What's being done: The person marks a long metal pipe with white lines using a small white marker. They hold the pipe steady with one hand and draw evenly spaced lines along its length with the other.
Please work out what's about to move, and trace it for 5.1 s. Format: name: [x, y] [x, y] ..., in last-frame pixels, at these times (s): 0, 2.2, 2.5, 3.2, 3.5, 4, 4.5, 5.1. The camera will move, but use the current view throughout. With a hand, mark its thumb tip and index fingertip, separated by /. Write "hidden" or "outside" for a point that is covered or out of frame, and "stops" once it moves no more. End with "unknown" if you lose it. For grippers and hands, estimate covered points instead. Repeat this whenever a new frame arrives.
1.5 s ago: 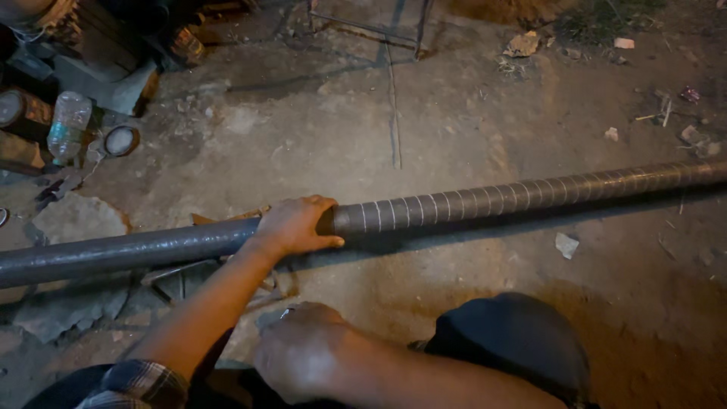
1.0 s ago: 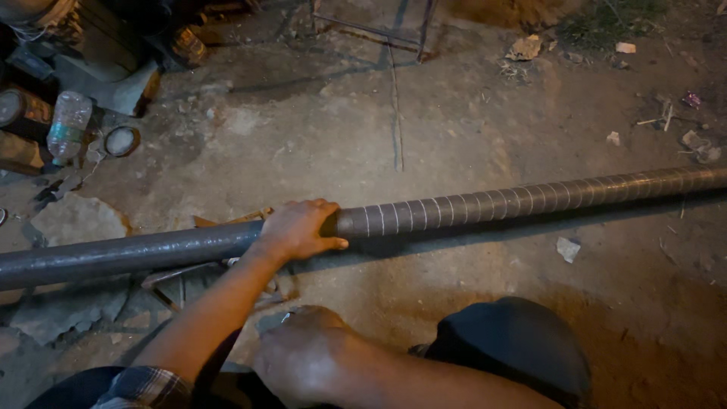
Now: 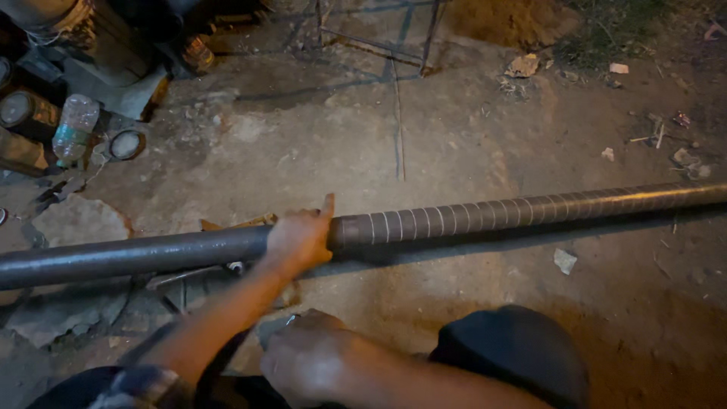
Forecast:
small white chalk marker: [291, 319] [317, 243] [305, 235] [202, 284] [178, 302] [180, 331] [218, 318] [228, 285]
right hand: [295, 387]/[294, 381] [314, 249]/[316, 237] [307, 237]/[306, 230] [210, 277]/[205, 276] [183, 295]/[178, 293] [185, 331]/[187, 323] [216, 323]/[220, 309] [231, 291]/[232, 280]

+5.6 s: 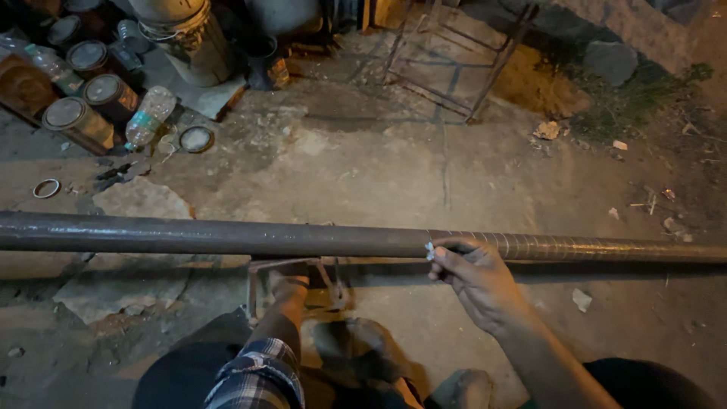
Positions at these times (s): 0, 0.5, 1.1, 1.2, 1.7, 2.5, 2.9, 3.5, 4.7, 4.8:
small white chalk marker: [431, 250] [434, 249] [409, 261] [404, 263] [381, 277] [385, 284] [387, 281] [388, 279] hidden hidden
left hand: [291, 299]/[290, 292] [295, 298]/[296, 292] [373, 275]/[377, 261] [379, 275]/[382, 257] [373, 284]/[365, 245] [374, 298]/[370, 247] [376, 299]/[367, 251] [372, 295]/[370, 255] stops
right hand: [443, 252]/[435, 247] [448, 251]/[440, 246] [419, 261]/[410, 254] [415, 266]/[406, 259] [393, 284]/[391, 272] [396, 290]/[391, 277] [396, 284]/[390, 274] [400, 286]/[394, 273] [394, 308]/[386, 291] [397, 304]/[389, 288]

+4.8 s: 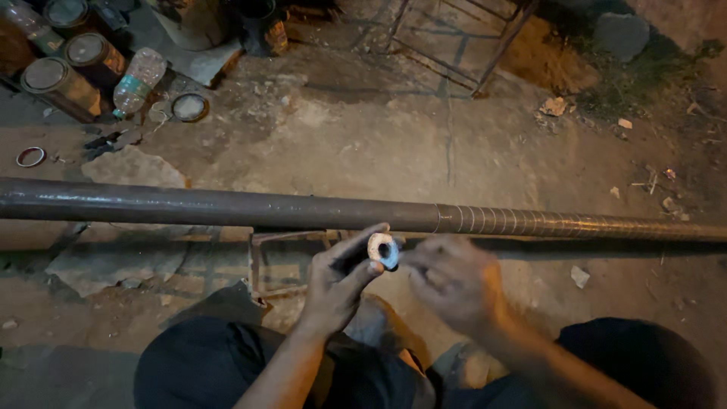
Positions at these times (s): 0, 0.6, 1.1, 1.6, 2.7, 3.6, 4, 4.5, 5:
small white chalk marker: hidden [396, 265] hidden hidden [436, 238] [415, 246] [403, 254] [398, 255] [397, 258]
right hand: [412, 272]/[405, 256] [410, 280]/[401, 263] [410, 276]/[405, 262] [412, 268]/[403, 254] [449, 244]/[441, 234] [428, 255]/[422, 240] [416, 265]/[410, 253] stops

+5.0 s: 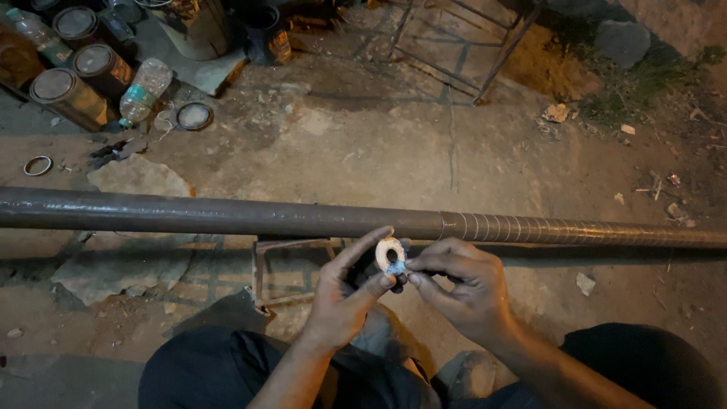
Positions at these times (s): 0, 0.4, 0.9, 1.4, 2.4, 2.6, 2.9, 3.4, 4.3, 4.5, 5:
small white chalk marker: [402, 268] [410, 260] [416, 258] [414, 265] [410, 263] [410, 264] [428, 260] [434, 259] [406, 267] stops
left hand: [391, 277]/[389, 230] [392, 272]/[391, 232] [397, 272]/[396, 233] [399, 273]/[399, 234] [397, 271]/[396, 234] [396, 272]/[398, 236] [398, 273]/[399, 235] [403, 277]/[399, 231] [396, 272]/[394, 235] [394, 272]/[396, 236] [387, 266]/[401, 240]
right hand: [418, 280]/[410, 264] [419, 271]/[417, 257] [427, 270]/[424, 257] [425, 278]/[423, 262] [421, 279]/[416, 263] [423, 281]/[418, 267] [441, 265]/[435, 252] [444, 264]/[440, 254] [418, 275]/[415, 264] [420, 281]/[415, 268] [423, 284]/[417, 270]

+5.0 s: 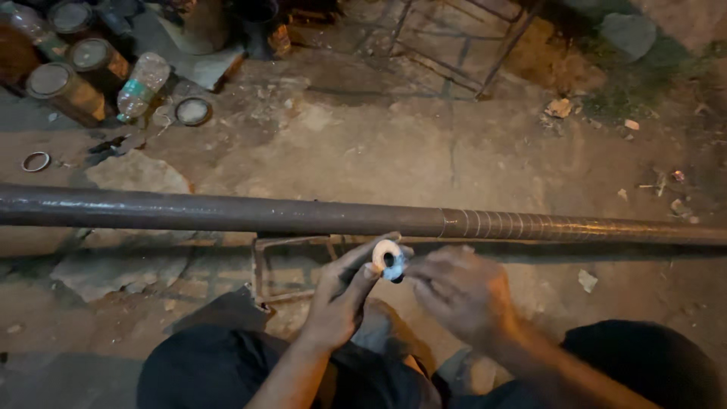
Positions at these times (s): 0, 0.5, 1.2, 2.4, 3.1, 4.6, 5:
left hand: [377, 266]/[392, 238] [372, 264]/[397, 242] [365, 261]/[397, 240] [372, 261]/[397, 238] [387, 273]/[385, 234] [395, 295]/[381, 244] [393, 292]/[379, 243]

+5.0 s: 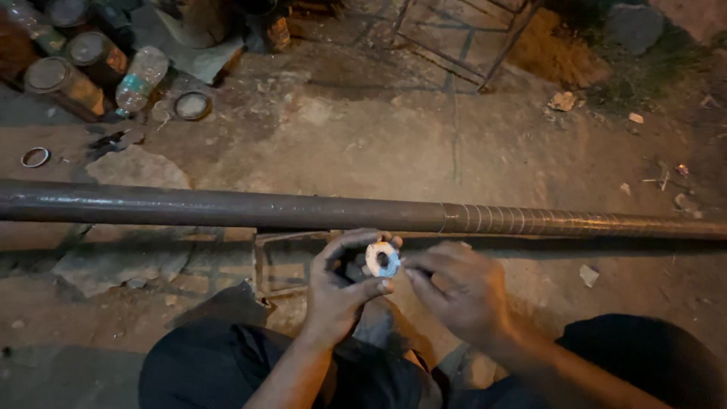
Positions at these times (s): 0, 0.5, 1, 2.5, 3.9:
small white chalk marker: [401, 261] [454, 250] [453, 252] [402, 258] hidden
left hand: [393, 289]/[379, 240] [394, 287]/[381, 239] [390, 282]/[377, 233] [393, 261]/[389, 252] [345, 286]/[330, 281]
right hand: [411, 274]/[408, 262] [468, 260]/[460, 238] [465, 261]/[460, 248] [410, 269]/[408, 254] [571, 197]/[572, 183]

